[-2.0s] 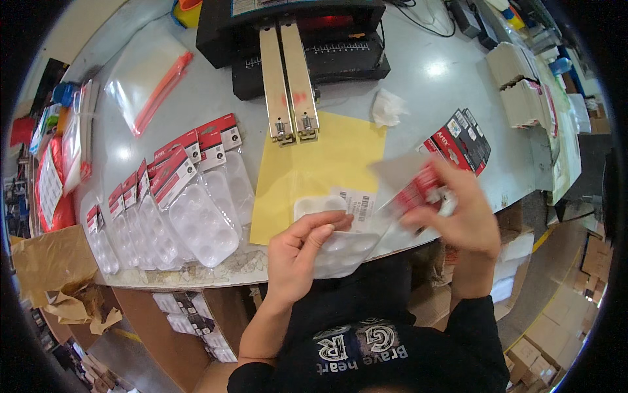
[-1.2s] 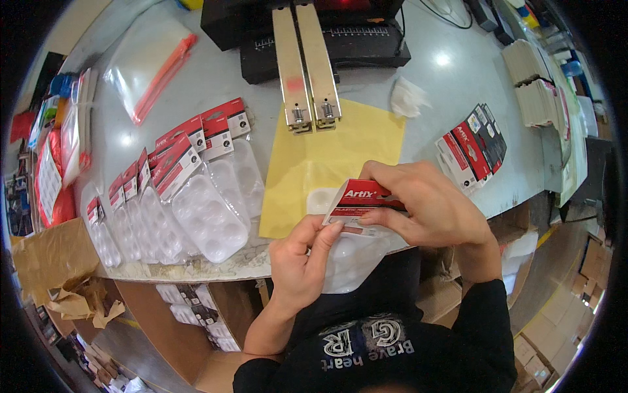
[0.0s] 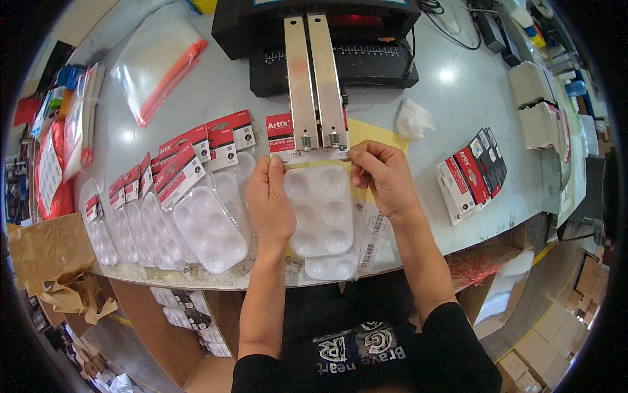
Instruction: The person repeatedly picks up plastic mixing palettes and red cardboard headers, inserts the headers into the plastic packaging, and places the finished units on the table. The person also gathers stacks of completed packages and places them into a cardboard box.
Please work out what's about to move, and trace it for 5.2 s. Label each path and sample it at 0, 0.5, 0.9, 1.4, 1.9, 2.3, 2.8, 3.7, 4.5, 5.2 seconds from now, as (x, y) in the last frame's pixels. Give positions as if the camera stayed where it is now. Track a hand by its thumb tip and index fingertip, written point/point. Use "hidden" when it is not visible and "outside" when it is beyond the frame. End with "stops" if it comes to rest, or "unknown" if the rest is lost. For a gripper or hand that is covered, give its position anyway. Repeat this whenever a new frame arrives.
red Artix header card: (302, 135) (185, 174) stops
white palette in clear sleeve: (319, 209) (211, 228) stops
red Artix header card: hidden (462, 175) (458, 170) (424, 206) (369, 225) (324, 198) (320, 195) (291, 168) (318, 183) (318, 183)
white palette in clear sleeve: (331, 265) (331, 265) (332, 247) (350, 260) (345, 279) (327, 267) (322, 265) (318, 241) (334, 256) (334, 256)
metal staple magazine rail: hidden hidden hidden hidden hidden hidden hidden hidden (306, 145) (311, 185)
metal staple magazine rail: hidden hidden hidden hidden hidden hidden hidden hidden (335, 141) (336, 183)
left hand: (271, 159)/(282, 172) (206, 199)/(182, 195) (309, 209)/(305, 212) (336, 235)/(343, 221) (331, 244)/(334, 241) (285, 223)/(296, 220) (280, 223)/(292, 225) (294, 206)/(291, 199) (300, 145)/(299, 131) (312, 224)/(311, 218)
right hand: (354, 152)/(351, 161) (466, 166)/(496, 145) (448, 181)/(485, 150) (407, 227)/(421, 189) (364, 250)/(368, 219) (370, 222)/(368, 226) (370, 225)/(369, 229) (339, 180)/(336, 189) (333, 146)/(338, 101) (351, 202)/(350, 197)

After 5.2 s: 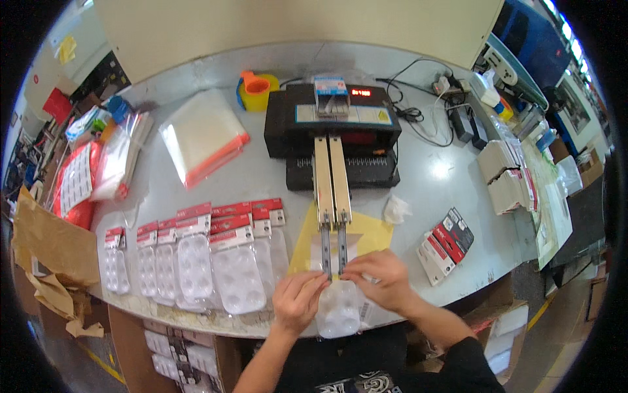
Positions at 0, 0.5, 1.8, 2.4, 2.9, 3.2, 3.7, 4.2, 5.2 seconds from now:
metal staple magazine rail: (326, 250) (327, 255) (325, 254) (325, 254) (325, 254) (325, 254) (330, 256) (326, 229) hidden
strip of staples: hidden hidden (337, 305) (340, 252) (335, 257) (335, 257) (339, 255) (342, 252) hidden
strip of staples: hidden hidden (302, 244) (315, 246) (305, 273) (337, 250) (327, 263) hidden hidden
left hand: (323, 280)/(323, 274) (323, 295)/(323, 292) (329, 311)/(332, 295) (305, 252)/(304, 243) (303, 284)/(298, 276) (319, 288)/(305, 266) (333, 291)/(318, 278) (321, 226)/(310, 224) (322, 273)/(314, 266)
right hand: (352, 263)/(351, 258) (333, 105)/(338, 103) (359, 310)/(359, 301) (356, 268)/(349, 255) (337, 299)/(338, 264) (352, 247)/(351, 236) (334, 258)/(332, 242) (342, 286)/(346, 277) (338, 272)/(336, 252)

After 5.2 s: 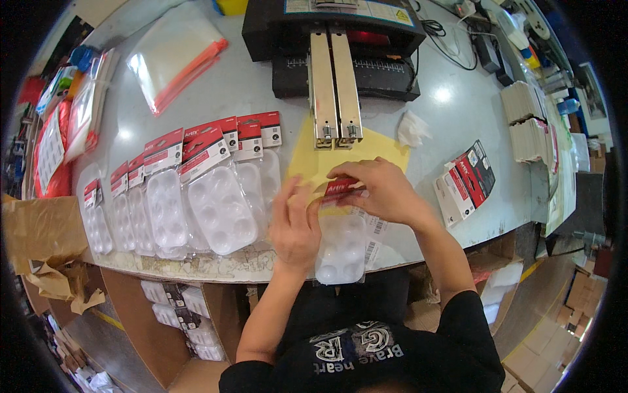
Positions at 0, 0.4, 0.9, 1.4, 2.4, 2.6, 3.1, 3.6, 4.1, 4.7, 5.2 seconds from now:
red Artix header card: (341, 190) (369, 171) (367, 202) (341, 188) (319, 137) (317, 135) (206, 136) (202, 135) (195, 87) (157, 136) (164, 144)
white palette in clear sleeve: (341, 250) (343, 252) (346, 265) (330, 253) (331, 205) (326, 203) (224, 207) (218, 186) (223, 166) (182, 187) (190, 195)
bunch of packaged palettes with red headers: (211, 187) (211, 187) (211, 187) (211, 187) (211, 187) (211, 187) (211, 187) (209, 190) (194, 185) (180, 195) (185, 202)
left hand: (320, 204)/(310, 195) (328, 215)/(313, 209) (333, 228)/(338, 226) (300, 210)/(309, 213) (288, 155)/(295, 170) (286, 149)/(294, 164) (218, 205)/(197, 191) (214, 198)/(183, 179) (163, 215)/(137, 209) (175, 233)/(154, 227) (166, 213)/(165, 215)
right hand: (340, 204)/(337, 177) (360, 187)/(369, 155) (360, 217)/(370, 192) (369, 202)/(377, 203) (361, 156)/(356, 163) (357, 156)/(351, 161) (308, 182)/(300, 185) (236, 168)/(267, 153) (220, 195)/(244, 136) (182, 204)/(203, 168) (184, 215)/(222, 162)

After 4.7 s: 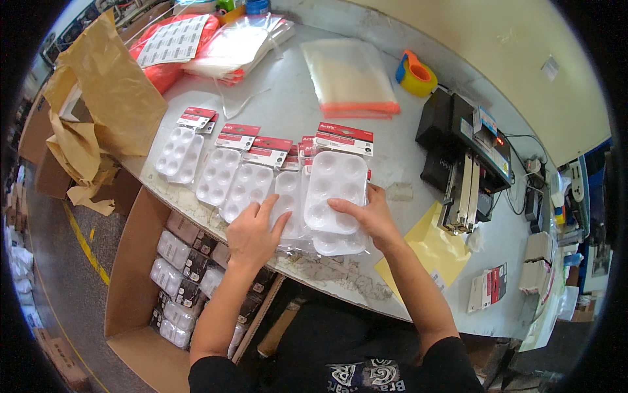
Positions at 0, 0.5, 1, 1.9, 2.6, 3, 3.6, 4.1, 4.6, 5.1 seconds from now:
red Artix header card: (344, 140) (346, 150) (380, 172) (396, 186) (392, 174) (405, 180) hidden hidden hidden hidden
white palette in clear sleeve: (336, 192) (338, 201) (369, 234) (384, 245) (377, 241) (383, 234) hidden hidden hidden hidden
bunch of packaged palettes with red headers: (322, 195) (322, 203) (354, 221) (364, 233) (355, 219) (379, 218) (347, 213) (342, 216) (344, 204) (334, 205)
left hand: (289, 220)/(262, 201) (301, 199)/(277, 198) (342, 236)/(318, 210) (351, 239)/(336, 221) (331, 232)/(313, 210) (238, 188)/(216, 164) (333, 250)/(323, 215) (318, 271)/(316, 225) (323, 301)/(334, 251) (314, 282)/(337, 239)
right hand: (332, 204)/(347, 188) (334, 214)/(361, 193) (364, 251)/(391, 202) (382, 260)/(380, 230) (374, 256)/(373, 217) (381, 249)/(387, 216) (358, 255)/(395, 213) (367, 271)/(389, 200) (366, 297)/(417, 187) (346, 281)/(382, 192)

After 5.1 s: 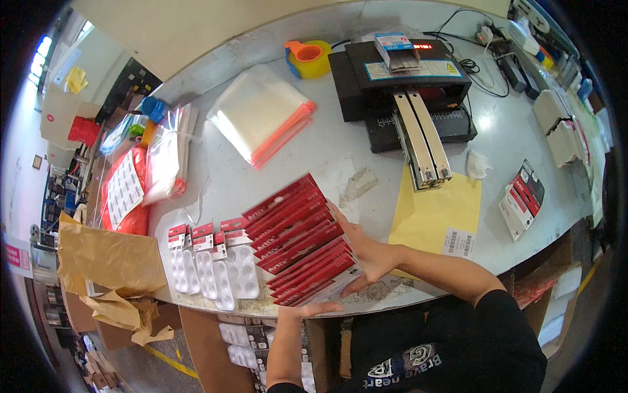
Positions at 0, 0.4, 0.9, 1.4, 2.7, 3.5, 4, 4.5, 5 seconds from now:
bunch of packaged palettes with red headers: (302, 244) (302, 250) (333, 236) (297, 260) (355, 336) (373, 327) (369, 325) (347, 318) hidden
left hand: (338, 307)/(329, 265) (339, 302)/(322, 253) (356, 291)/(326, 240) (343, 309)/(326, 262) unknown
right hand: (350, 302)/(327, 210) (354, 305)/(326, 216) (362, 291)/(337, 257) (345, 320)/(344, 240) (407, 331)/(393, 340) (409, 351)/(401, 351) (403, 364)/(398, 352) (381, 352)/(349, 351) (304, 156)/(282, 137)

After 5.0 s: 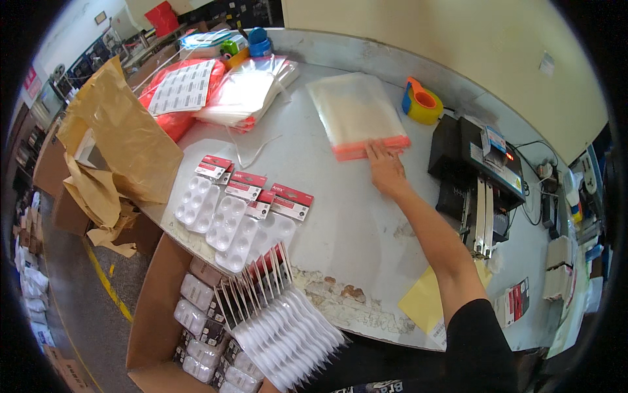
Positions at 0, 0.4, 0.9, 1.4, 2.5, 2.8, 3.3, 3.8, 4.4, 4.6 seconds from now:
bunch of packaged palettes with red headers: hidden hidden hidden (362, 352) (363, 353) (362, 353) (349, 351) (348, 359) (354, 356) (344, 366)
clear plastic bag with red strip: (357, 115) (360, 236) (361, 240) (373, 266) (370, 283) (378, 284) (385, 284) (379, 292) stops
right hand: (375, 176)/(368, 149) (381, 241)/(375, 225) (377, 215)/(376, 215) (383, 291)/(382, 289) (363, 333)/(367, 328) (358, 361)/(359, 347) (382, 354)/(371, 343) (383, 360)/(392, 348) (373, 354)/(358, 342) (353, 383)/(351, 350)

